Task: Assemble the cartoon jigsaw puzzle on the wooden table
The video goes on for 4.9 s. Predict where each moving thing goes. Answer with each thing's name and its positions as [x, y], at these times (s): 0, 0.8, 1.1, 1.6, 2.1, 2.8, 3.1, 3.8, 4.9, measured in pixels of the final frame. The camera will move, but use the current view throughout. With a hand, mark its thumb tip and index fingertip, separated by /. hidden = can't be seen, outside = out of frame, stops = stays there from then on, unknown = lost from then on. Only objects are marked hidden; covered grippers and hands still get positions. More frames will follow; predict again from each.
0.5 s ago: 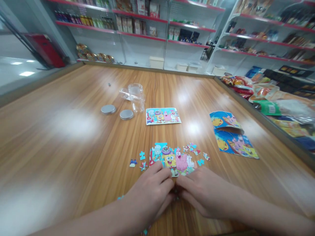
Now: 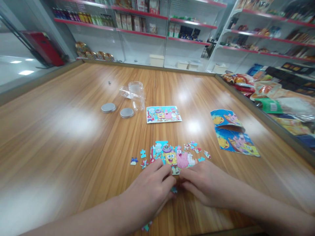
dark blue jigsaw piece: [134, 161] [134, 161] [134, 161] [134, 161] [134, 161] [134, 161] [134, 161] [135, 162] [157, 161]
white and brown patterned jigsaw piece: [207, 154] [207, 154] [207, 154] [207, 154] [207, 154] [207, 154] [207, 154] [203, 150] [194, 149]
left hand: [171, 190]/[173, 187] [152, 142]/[155, 143] [153, 142]/[155, 143] [153, 142]/[155, 143] [148, 146]/[155, 150] [140, 149]/[136, 154] [139, 148]/[135, 152] [141, 153]/[137, 155] [155, 162]/[155, 163]
right hand: [187, 183]/[184, 182] [185, 172]/[187, 175] [185, 172]/[188, 176] [184, 173]/[186, 176] [191, 159]/[187, 159] [201, 145]/[201, 146] [208, 142]/[212, 148] [205, 146]/[208, 149] [198, 147]/[200, 149]

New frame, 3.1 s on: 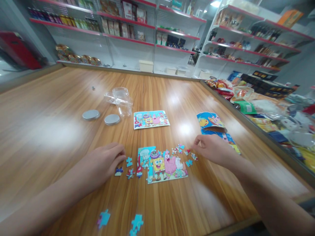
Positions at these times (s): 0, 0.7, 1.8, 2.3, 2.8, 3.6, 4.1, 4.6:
dark blue jigsaw piece: [119, 171] [119, 172] [144, 169] [140, 169] [141, 171] [140, 169] [143, 171] [141, 166]
white and brown patterned jigsaw piece: [194, 156] [190, 153] [181, 153] [178, 155] stops
left hand: [125, 157]/[121, 162] [127, 162]/[122, 164] [141, 170]/[142, 171] [142, 172]/[146, 168] [141, 175]/[147, 170] [138, 175]/[148, 167] [145, 174]/[148, 168] [138, 165]/[140, 166]
right hand: [194, 145]/[198, 150] [192, 149]/[195, 151] [185, 150]/[187, 152] [182, 153]/[185, 155] [181, 155]/[184, 155] [181, 156]/[184, 156] [181, 156]/[180, 156] [181, 157]/[180, 156]

